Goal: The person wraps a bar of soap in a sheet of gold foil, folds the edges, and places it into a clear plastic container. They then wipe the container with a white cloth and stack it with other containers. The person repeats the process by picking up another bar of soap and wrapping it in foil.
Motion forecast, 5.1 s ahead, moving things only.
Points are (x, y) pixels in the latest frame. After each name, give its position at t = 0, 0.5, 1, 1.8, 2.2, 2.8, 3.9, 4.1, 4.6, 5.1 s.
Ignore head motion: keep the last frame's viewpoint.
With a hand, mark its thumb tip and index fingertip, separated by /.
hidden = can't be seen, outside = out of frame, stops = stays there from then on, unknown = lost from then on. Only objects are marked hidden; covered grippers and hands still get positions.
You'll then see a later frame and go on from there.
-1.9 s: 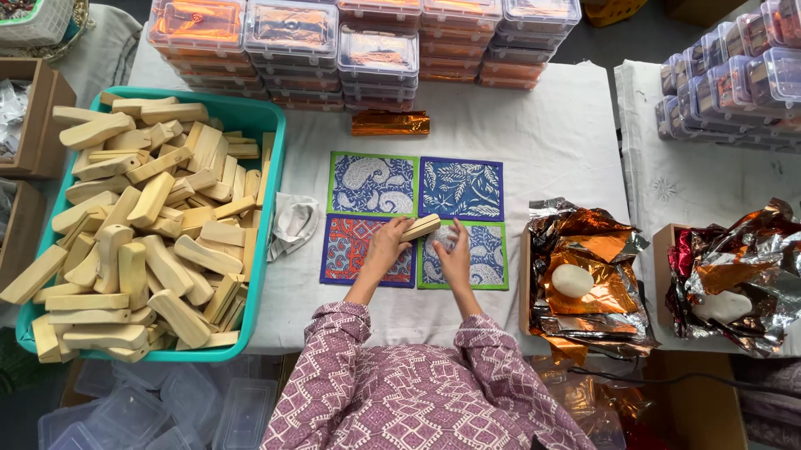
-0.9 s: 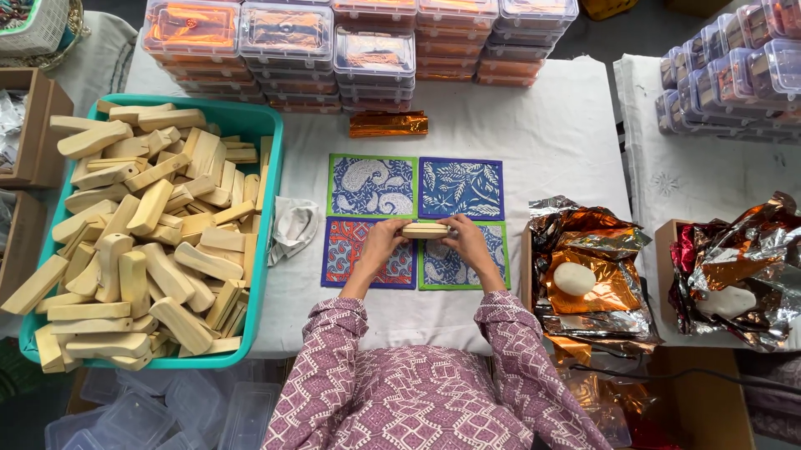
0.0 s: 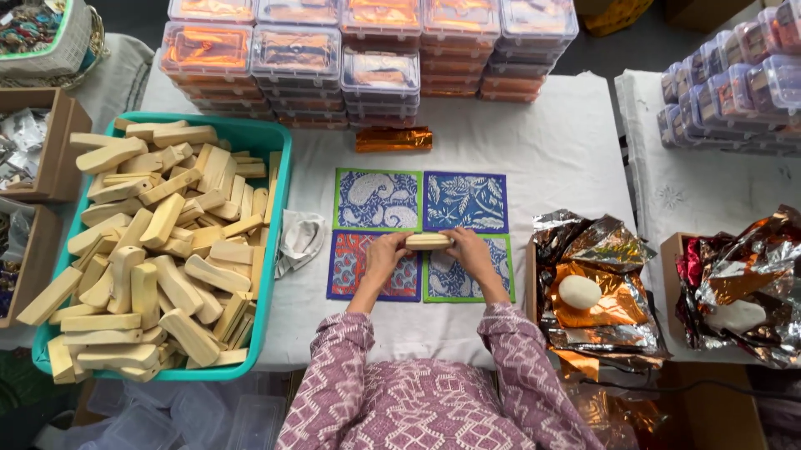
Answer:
left hand: (408, 252)/(411, 231) (412, 256)/(412, 235) (407, 248)/(393, 227) (416, 260)/(416, 249) (415, 260)/(415, 251) (420, 265)/(422, 258) (458, 276)/(460, 270) (511, 282)/(512, 278) (576, 268)/(604, 256) (623, 239)/(616, 234)
right hand: (445, 252)/(440, 232) (444, 254)/(441, 235) (589, 244)/(620, 260) (610, 289)/(627, 285) (608, 296)/(619, 292) (573, 260)/(572, 247) (610, 299)/(620, 286) (619, 297)/(624, 287) (612, 290)/(619, 284) (564, 286)/(594, 265)

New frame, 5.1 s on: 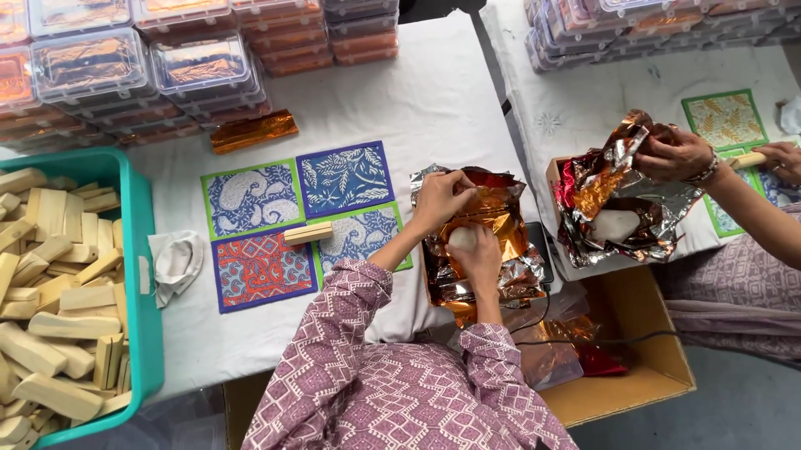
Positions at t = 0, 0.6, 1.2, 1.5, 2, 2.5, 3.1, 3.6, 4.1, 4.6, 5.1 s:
small stack of pale wooden bars: (308, 234) (308, 234) (308, 234) (308, 234) (308, 234) (308, 234) (308, 234) (308, 234) (307, 242) (368, 228) (303, 260)
gold and silver foil sheet: (473, 194) (478, 198) (424, 155) (307, 211) (281, 287) (281, 263) (284, 229) (263, 219) (237, 163) (291, 214) (284, 217)
left hand: (475, 191)/(469, 188) (480, 192)/(474, 189) (377, 146)/(373, 147) (261, 198)/(260, 201) (256, 223)/(254, 225) (267, 199)/(269, 200) (318, 290)/(303, 250) (248, 218)/(251, 215) (256, 183)/(259, 186) (319, 264)/(302, 231) (315, 262)/(301, 238)
right hand: (447, 248)/(470, 220) (456, 250)/(476, 215) (456, 249)/(476, 219) (413, 234)/(433, 212) (314, 254)/(316, 230) (296, 259)/(300, 237) (313, 216)/(317, 193) (324, 233)/(328, 205) (310, 255)/(300, 231) (357, 245)/(366, 224) (302, 279)/(298, 252)

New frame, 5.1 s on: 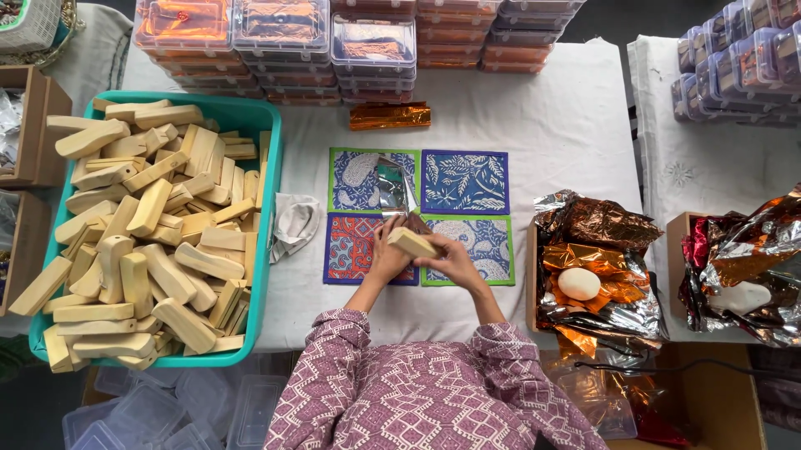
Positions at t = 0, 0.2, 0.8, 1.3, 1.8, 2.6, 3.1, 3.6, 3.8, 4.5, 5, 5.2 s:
small stack of pale wooden bars: (414, 244) (400, 247) (424, 237) (424, 235) (425, 237) (421, 236) (421, 234) (422, 230) stops
gold and silver foil sheet: (398, 198) (401, 197) (408, 211) (400, 211) (404, 210) (402, 208) (403, 209) (408, 199) (410, 195) stops
left hand: (416, 248)/(409, 222) (420, 249)/(414, 218) (418, 251)/(414, 222) (415, 249)/(414, 225) (416, 250)/(413, 227) (427, 264)/(421, 249) (427, 264)/(421, 253) (427, 264)/(423, 255) (426, 259)/(422, 256) (424, 245)/(421, 237) (418, 238)/(420, 225) (416, 234)/(417, 228)
right hand: (417, 262)/(417, 236) (404, 267)/(402, 245) (430, 247)/(435, 223) (425, 251)/(434, 218) (430, 250)/(433, 221) (431, 248)/(432, 220) (433, 246)/(433, 218) (432, 242)/(431, 216) (432, 243)/(431, 215) (432, 250)/(431, 216) (435, 236)/(434, 216) (433, 236)/(432, 219)

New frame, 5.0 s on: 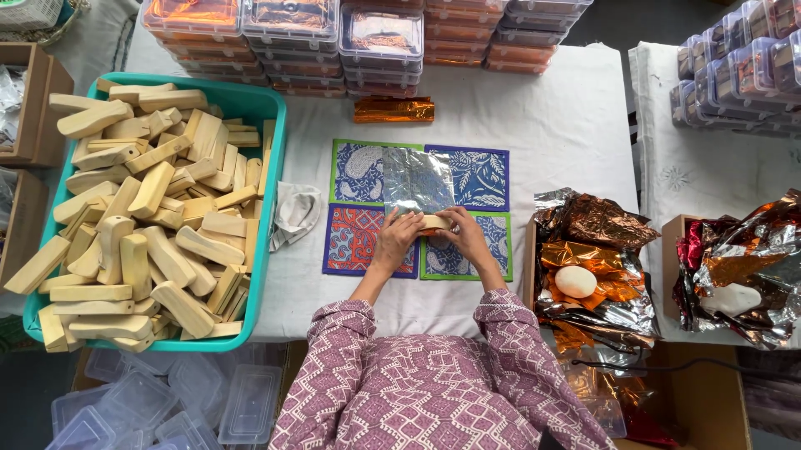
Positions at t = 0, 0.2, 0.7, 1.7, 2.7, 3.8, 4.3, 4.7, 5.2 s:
gold and silver foil sheet: (418, 188) (419, 188) (420, 186) (417, 203) (414, 211) (418, 223) (419, 218) (411, 217) (413, 208)
left hand: (421, 233)/(424, 221) (418, 229)/(420, 223) (408, 229)/(405, 214) (425, 234)/(430, 219) (424, 235)/(425, 225) (420, 232)/(419, 215) (421, 236)/(419, 215) (387, 226)/(382, 212) (430, 239)/(428, 232)
right hand: (437, 232)/(437, 212) (436, 232)/(435, 214) (437, 222)/(435, 210) (435, 238)/(449, 214) (441, 205)/(448, 195) (425, 245)/(424, 227) (431, 236)/(433, 220) (438, 234)/(443, 220) (439, 222)/(436, 208)

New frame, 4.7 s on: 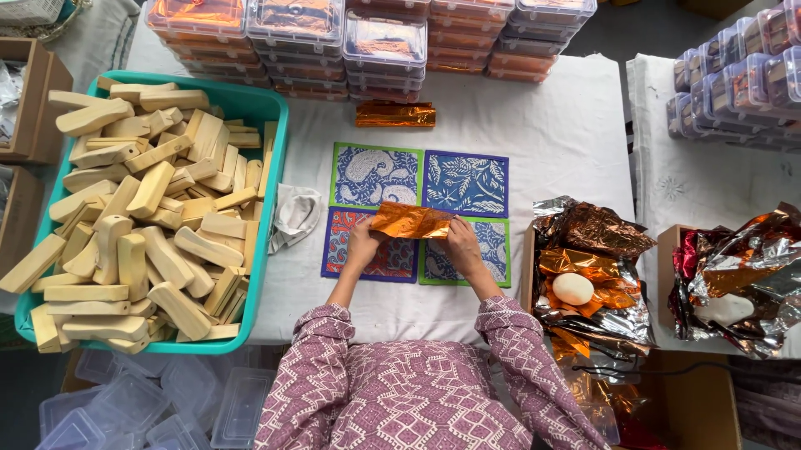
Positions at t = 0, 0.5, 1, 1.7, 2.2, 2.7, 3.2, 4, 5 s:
gold and silver foil sheet: (412, 222) (414, 214) (426, 212) (427, 215) stops
left hand: (388, 231)/(383, 217) (431, 245)/(430, 238) (420, 233)/(424, 215) (425, 243)/(423, 216) (417, 242)/(420, 211) (417, 243)/(416, 219) stops
right hand: (439, 240)/(444, 226) (440, 228)/(437, 214) (439, 232)/(437, 219) (439, 228)/(441, 217) (441, 227)/(444, 218) (450, 224)/(456, 222) (462, 218)/(462, 213) (464, 219)/(469, 217) (465, 215)/(470, 213)

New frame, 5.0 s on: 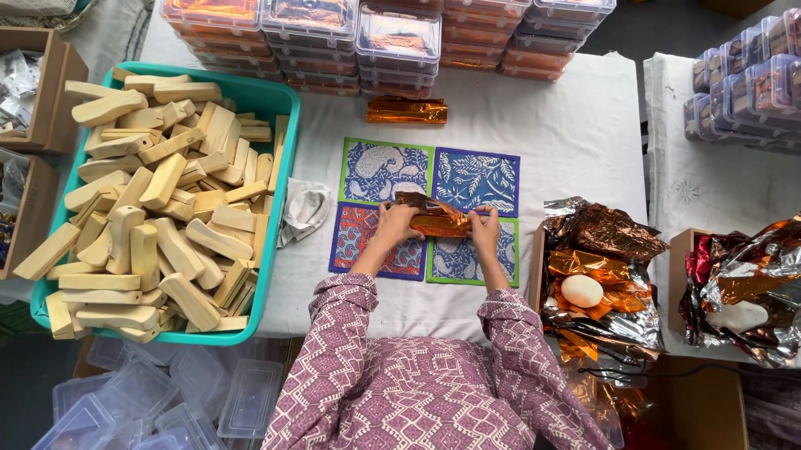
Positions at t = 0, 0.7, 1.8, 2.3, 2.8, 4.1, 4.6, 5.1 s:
left hand: (424, 241)/(425, 214) (423, 240)/(426, 212) (417, 226)/(405, 211) (429, 230)/(432, 213) (432, 218)/(431, 209) (421, 207)/(418, 195) (430, 233)/(424, 214) (424, 236)/(425, 212)
right hand: (472, 212)/(478, 210) (437, 235)/(439, 226) (437, 239)/(440, 216) (439, 230)/(443, 212) (443, 224)/(448, 206) stops

